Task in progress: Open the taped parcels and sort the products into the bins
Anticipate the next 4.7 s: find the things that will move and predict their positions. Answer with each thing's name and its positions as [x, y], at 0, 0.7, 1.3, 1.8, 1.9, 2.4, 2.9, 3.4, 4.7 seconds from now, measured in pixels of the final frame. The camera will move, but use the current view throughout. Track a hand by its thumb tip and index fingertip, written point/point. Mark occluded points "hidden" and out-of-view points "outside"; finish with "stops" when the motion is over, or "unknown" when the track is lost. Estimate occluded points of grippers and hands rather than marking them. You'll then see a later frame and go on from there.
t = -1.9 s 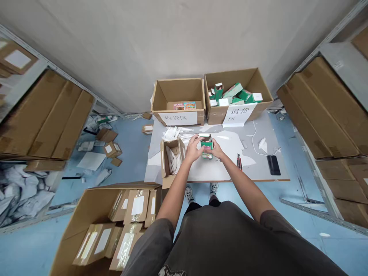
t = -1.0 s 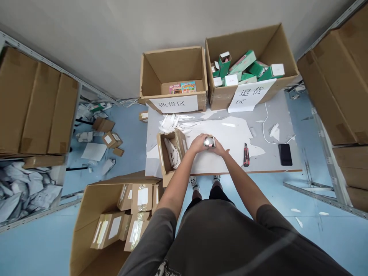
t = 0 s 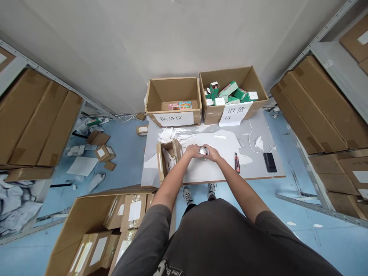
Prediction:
green product carton: [204, 152] [203, 152] [205, 152] [202, 153] [201, 154] [197, 159] stops
pink tumbler: [204, 151] [203, 151] [205, 151] [202, 152] [201, 153] [196, 159] [194, 161] [195, 161] [188, 147]
left hand: [206, 158]/[201, 150] [202, 157]/[200, 150] [206, 154]/[202, 148] [203, 155]/[199, 149] [202, 155]/[198, 151] [199, 162]/[192, 156] [196, 165]/[190, 159] [195, 166]/[191, 160] [187, 144]/[186, 135]
right hand: [204, 157]/[202, 146] [203, 157]/[202, 146] [205, 157]/[204, 145] [203, 158]/[200, 149] [202, 160]/[200, 149] [197, 167]/[194, 155] [194, 170]/[192, 159] [194, 169]/[192, 159] [194, 167]/[197, 150]

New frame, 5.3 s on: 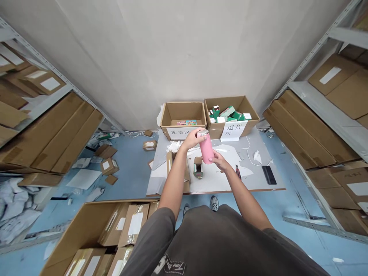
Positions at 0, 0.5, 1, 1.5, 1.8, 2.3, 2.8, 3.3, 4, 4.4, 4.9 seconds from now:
pink tumbler: [206, 148] [208, 142] [206, 142] [207, 142] [206, 142] [207, 143] [207, 144] [206, 146] [207, 148] [205, 151] [201, 156]
left hand: [207, 137]/[208, 132] [214, 146]/[206, 135] [212, 148]/[204, 135] [212, 149]/[205, 135] [213, 148]/[203, 135] [213, 150]/[201, 136] [213, 151]/[201, 135] [212, 153]/[199, 134] [211, 156]/[204, 137] [202, 148]/[196, 134] [200, 150]/[199, 147]
right hand: [208, 159]/[204, 150] [204, 156]/[210, 147] [203, 158]/[210, 149] [206, 158]/[208, 149] [205, 158]/[210, 149] [203, 161]/[209, 151] [203, 160]/[208, 151] [202, 162]/[209, 147] [204, 161]/[208, 145] [203, 163]/[207, 148] [200, 167]/[202, 152]

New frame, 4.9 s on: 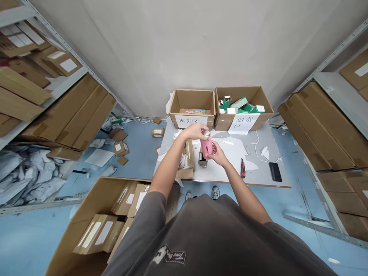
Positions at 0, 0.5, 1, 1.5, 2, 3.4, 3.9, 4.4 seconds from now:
pink tumbler: [206, 145] [204, 150] [205, 152] [207, 157] [206, 157] hidden hidden hidden
left hand: [207, 139]/[206, 136] [204, 148]/[203, 146] [207, 152]/[206, 149] [207, 161]/[207, 156] [203, 155]/[206, 153] [205, 160]/[205, 156] [206, 163]/[205, 156] unknown
right hand: [205, 156]/[208, 141] [204, 164]/[207, 150] [203, 162]/[207, 150] [205, 163]/[208, 151] [204, 163]/[207, 151] [206, 161]/[206, 151] [206, 162]/[207, 154] [204, 163]/[206, 154]

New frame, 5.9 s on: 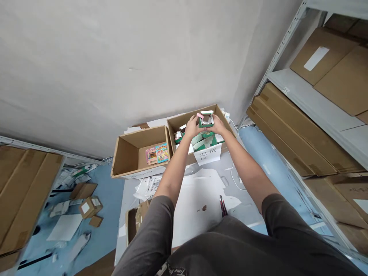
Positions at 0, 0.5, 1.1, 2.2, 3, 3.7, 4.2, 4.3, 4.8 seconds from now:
green product carton: [206, 120] [200, 129] stops
open cardboard box with paper strips: [138, 220] [138, 220] [138, 220] [156, 223] [166, 223] [176, 232] [261, 247] [294, 256] outside
left hand: [204, 130]/[200, 116] [193, 142]/[188, 127] [140, 227]/[134, 209] [146, 266]/[143, 249] [153, 262]/[155, 255] [162, 270]/[164, 261] outside/[239, 269] outside/[265, 275] outside
right hand: [204, 130]/[208, 114] [204, 136]/[207, 117] [147, 219]/[144, 198] [163, 257]/[166, 231] [171, 252]/[174, 232] [182, 261]/[187, 240] outside/[282, 265] outside outside

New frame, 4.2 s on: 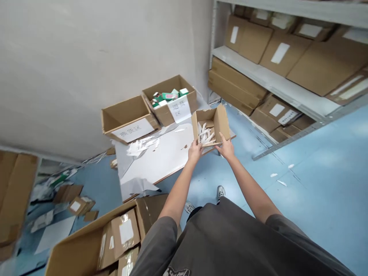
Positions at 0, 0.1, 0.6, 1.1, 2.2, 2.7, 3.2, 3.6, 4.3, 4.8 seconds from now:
open cardboard box with paper strips: [210, 129] [222, 127] [257, 137] [245, 167] stops
small taped parcel with labels: outside outside outside outside outside outside outside outside [76, 231] [151, 149]
left hand: [202, 149]/[203, 147] [216, 146]/[216, 144] [260, 147]/[260, 144] [249, 143]/[249, 135] outside outside outside outside [89, 243]/[65, 252] [152, 160]/[144, 156]
right hand: [215, 146]/[221, 132] [229, 144]/[236, 132] [274, 151]/[283, 140] [262, 145]/[271, 133] [126, 231]/[106, 230] outside outside [105, 275]/outside [97, 214]/[87, 213] [163, 149]/[159, 145]

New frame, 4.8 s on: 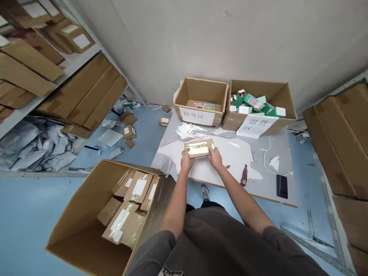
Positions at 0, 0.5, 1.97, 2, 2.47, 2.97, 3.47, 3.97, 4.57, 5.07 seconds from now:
small taped parcel with labels: [200, 148] [202, 155] [205, 158] [206, 158] [207, 160] [206, 154] [207, 153] [207, 157] stops
left hand: [193, 159]/[190, 149] [195, 166]/[193, 153] [202, 152]/[203, 146] [202, 151]/[203, 145] [198, 171]/[203, 161] [203, 154]/[203, 143] [201, 160]/[203, 152] [202, 156]/[203, 148] [203, 152]/[203, 144] [199, 172]/[201, 161]
right hand: [209, 156]/[208, 149] [211, 162]/[211, 153] [212, 154]/[214, 148] [212, 153]/[214, 147] [208, 173]/[209, 161] [212, 154]/[214, 146] [211, 160]/[211, 153] [215, 157]/[217, 151] [214, 155]/[213, 149] [205, 174]/[207, 164]

